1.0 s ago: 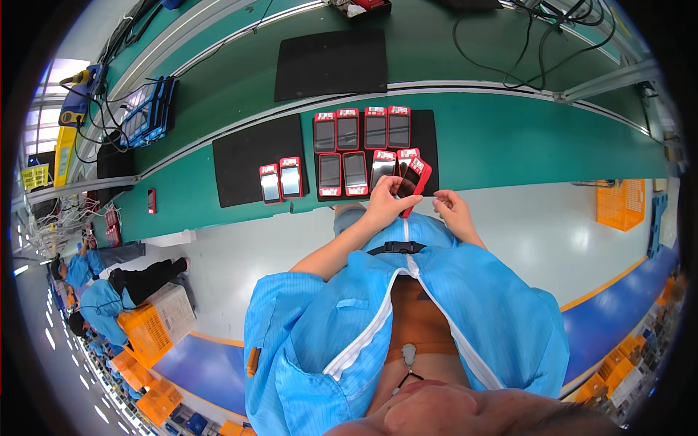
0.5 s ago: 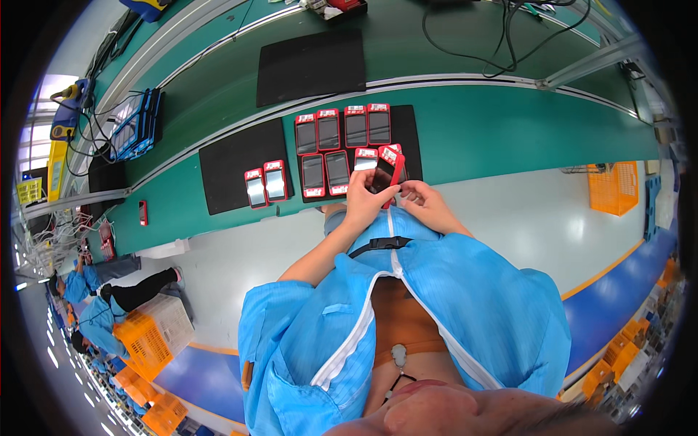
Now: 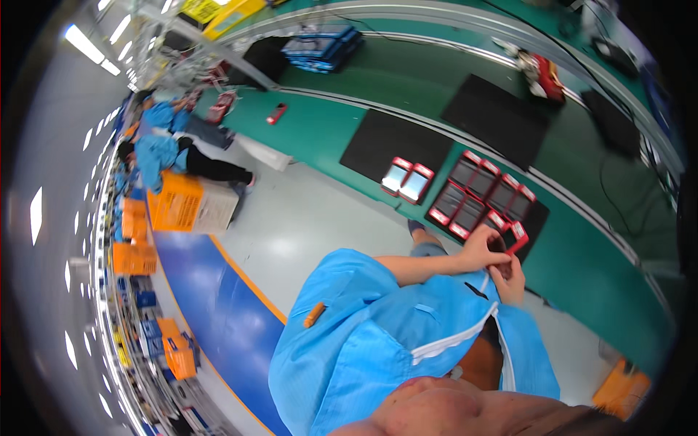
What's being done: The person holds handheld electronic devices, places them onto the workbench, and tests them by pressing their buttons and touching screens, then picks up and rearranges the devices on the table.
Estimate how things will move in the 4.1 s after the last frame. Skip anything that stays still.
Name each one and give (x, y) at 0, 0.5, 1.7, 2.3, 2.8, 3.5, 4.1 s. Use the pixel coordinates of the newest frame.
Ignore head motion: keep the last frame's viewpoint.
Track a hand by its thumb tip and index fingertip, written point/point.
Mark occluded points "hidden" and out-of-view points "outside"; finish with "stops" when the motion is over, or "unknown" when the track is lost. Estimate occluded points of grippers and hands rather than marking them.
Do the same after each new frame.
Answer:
red handheld terminal with dark screen: (509, 241) (507, 235) (518, 235) (525, 235) (524, 231) (530, 225) (536, 210)
left hand: (504, 259)/(498, 238) (504, 252)/(495, 233) (516, 248)/(510, 237) (527, 250)/(519, 243) (527, 245)/(515, 238) (528, 236)/(518, 226) (385, 195)/(373, 181)
right hand: (493, 267)/(501, 257) (491, 261)/(507, 241) (506, 261)/(518, 245) (513, 258)/(521, 245) (515, 251)/(519, 241) (524, 245)/(526, 235) (514, 217)/(525, 210)

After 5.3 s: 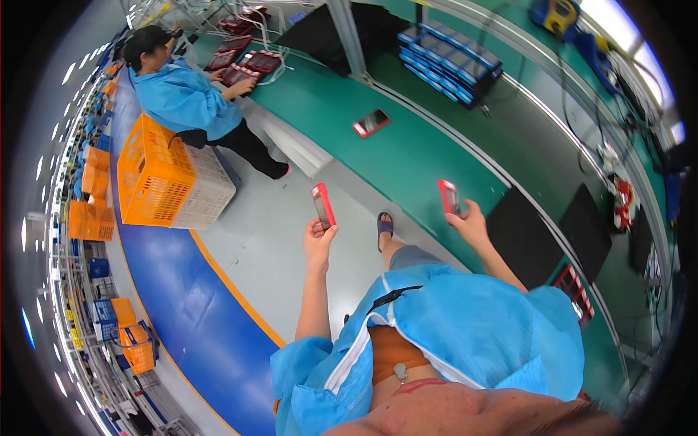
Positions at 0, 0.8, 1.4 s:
red handheld terminal with lit screen: (323, 207) (271, 104) (278, 97)
red handheld terminal with lit screen: (450, 201) (292, 93) (296, 91)
left hand: (336, 226)/(324, 218) (277, 117)/(267, 112) (279, 112)/(267, 101)
right hand: (448, 216)/(467, 200) (290, 105)/(303, 94) (298, 104)/(312, 97)

